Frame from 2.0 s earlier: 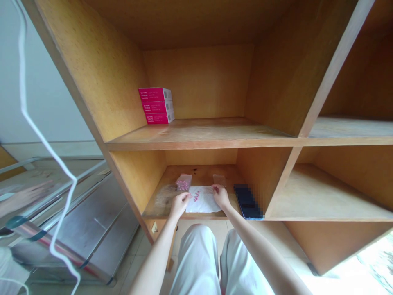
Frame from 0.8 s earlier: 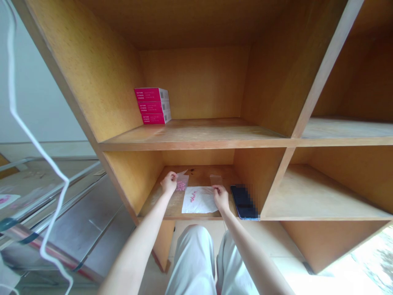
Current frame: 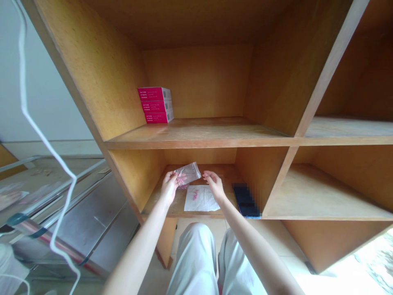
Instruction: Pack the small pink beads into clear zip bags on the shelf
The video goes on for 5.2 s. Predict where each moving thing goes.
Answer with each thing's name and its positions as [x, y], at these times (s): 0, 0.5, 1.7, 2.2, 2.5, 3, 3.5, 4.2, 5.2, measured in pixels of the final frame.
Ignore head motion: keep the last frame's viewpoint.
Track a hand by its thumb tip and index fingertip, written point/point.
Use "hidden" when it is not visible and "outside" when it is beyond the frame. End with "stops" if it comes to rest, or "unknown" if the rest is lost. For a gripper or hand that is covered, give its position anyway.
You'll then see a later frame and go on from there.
clear zip bag for pink beads: [187, 174] [189, 177] [190, 182] [190, 183] [192, 185] [192, 187] [192, 186] [186, 187] [181, 188]
left hand: [178, 174]/[176, 175] [185, 184]/[184, 180] [191, 184]/[191, 187] [190, 184]/[191, 189] [193, 186]/[193, 190] [185, 189]/[185, 185] [185, 189]/[184, 181] [195, 194]/[193, 178] [184, 192]/[183, 184]
right hand: [207, 177]/[204, 174] [198, 179]/[197, 178] [197, 183]/[196, 185] [200, 182]/[197, 182] [201, 187]/[194, 189] [197, 186]/[200, 189] [197, 187]/[193, 185] [192, 189]/[188, 187] [203, 177]/[198, 176]

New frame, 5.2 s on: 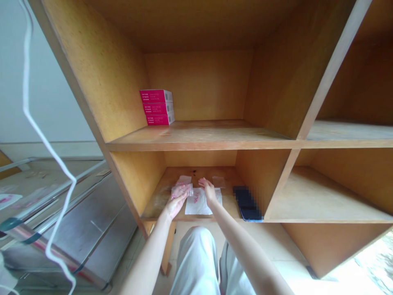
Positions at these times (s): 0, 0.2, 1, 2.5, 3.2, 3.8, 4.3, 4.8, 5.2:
clear zip bag for pink beads: [182, 191] [182, 192] [187, 193] [189, 189] [189, 189] [189, 190] [188, 188] [184, 182] [186, 181]
left hand: [186, 195]/[184, 187] [186, 195]/[185, 187] [191, 197]/[190, 190] [195, 190]/[195, 185] [196, 191]/[196, 186] [196, 190]/[196, 186] [192, 188]/[193, 183] [188, 182]/[187, 176] [191, 183]/[187, 174]
right hand: [204, 180]/[199, 179] [205, 182]/[199, 180] [204, 183]/[195, 183] [205, 184]/[197, 183] [205, 184]/[197, 183] [205, 184]/[197, 183] [203, 184]/[197, 183] [201, 180]/[196, 181] [196, 183]/[195, 187]

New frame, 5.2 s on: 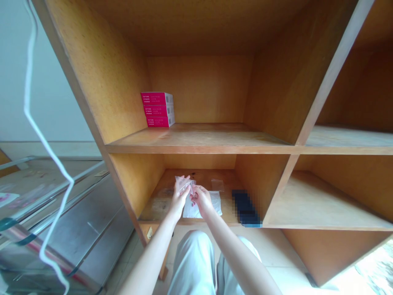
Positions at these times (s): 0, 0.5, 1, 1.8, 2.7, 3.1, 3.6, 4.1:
clear zip bag for pink beads: [185, 184] [190, 191] [192, 193] [196, 198] [198, 199] stops
left hand: [189, 186]/[186, 177] [187, 193]/[187, 187] [187, 198]/[187, 189] [195, 195]/[194, 197] [197, 197]/[198, 197] [199, 195]/[199, 195] [197, 195]/[198, 195] [196, 193]/[198, 195]
right hand: [194, 186]/[193, 190] [198, 189]/[198, 192] [202, 189]/[201, 191] [202, 194]/[203, 198] [203, 195]/[204, 200] [200, 194]/[201, 196] [201, 194]/[199, 194] [201, 192]/[199, 193]

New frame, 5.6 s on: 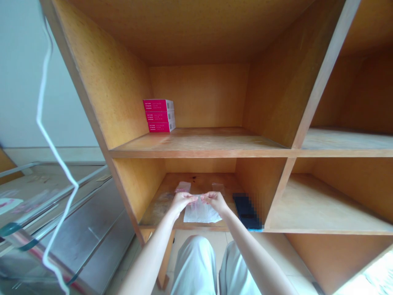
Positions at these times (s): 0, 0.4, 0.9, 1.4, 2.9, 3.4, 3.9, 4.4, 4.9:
clear zip bag for pink beads: [198, 205] [199, 198] [198, 196] [217, 186] stops
left hand: [198, 197]/[197, 199] [197, 202]/[197, 202] [195, 199]/[196, 199] [187, 201]/[186, 199] [185, 204]/[187, 201] [185, 205]/[187, 201] [185, 205]/[188, 203] [186, 204]/[188, 203] [182, 195]/[183, 190]
right hand: [202, 196]/[202, 201] [207, 189]/[205, 194] [203, 201]/[201, 194] [217, 186]/[217, 183] [225, 197]/[227, 188] [223, 193]/[223, 185] [208, 207]/[206, 200] [208, 205]/[205, 200] [206, 206]/[202, 198]

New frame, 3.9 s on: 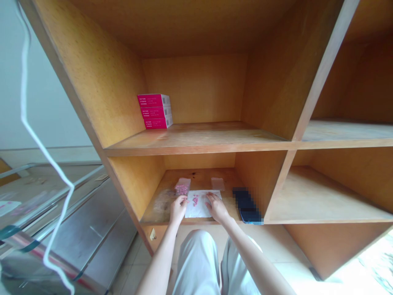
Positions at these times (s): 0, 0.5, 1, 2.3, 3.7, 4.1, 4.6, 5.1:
clear zip bag for pink beads: [183, 186] [183, 186] [184, 186] [184, 186] [187, 185] [188, 194] [186, 198] [184, 201]
left hand: [186, 201]/[188, 199] [186, 201]/[188, 199] [181, 191]/[183, 186] [183, 186]/[185, 185] [181, 188]/[179, 186] [178, 195]/[179, 195] [181, 199]/[177, 197] [182, 200]/[184, 200]
right hand: [208, 202]/[206, 195] [208, 201]/[205, 196] [206, 202]/[202, 194] [206, 202]/[204, 194] [207, 195]/[204, 190] [197, 193]/[197, 197] [194, 195]/[195, 198] [191, 199]/[187, 200]

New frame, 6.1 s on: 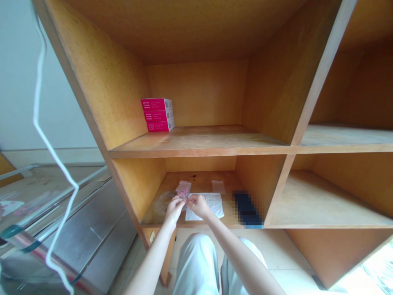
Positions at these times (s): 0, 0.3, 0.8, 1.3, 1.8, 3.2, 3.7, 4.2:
clear zip bag for pink beads: [185, 203] [185, 202] [189, 198] [190, 197] [192, 194] [186, 195] [185, 196] [183, 197]
left hand: [185, 201]/[186, 203] [185, 200]/[186, 204] [185, 199]/[186, 203] [189, 198]/[189, 199] [186, 199]/[187, 193] [191, 201]/[192, 190] [189, 201]/[187, 188] [184, 203]/[183, 193]
right hand: [190, 203]/[186, 205] [189, 200]/[189, 204] [197, 195]/[195, 195] [195, 197]/[193, 201] [196, 193]/[195, 192] [187, 192]/[187, 193] [189, 197]/[186, 196] [199, 189]/[197, 190]

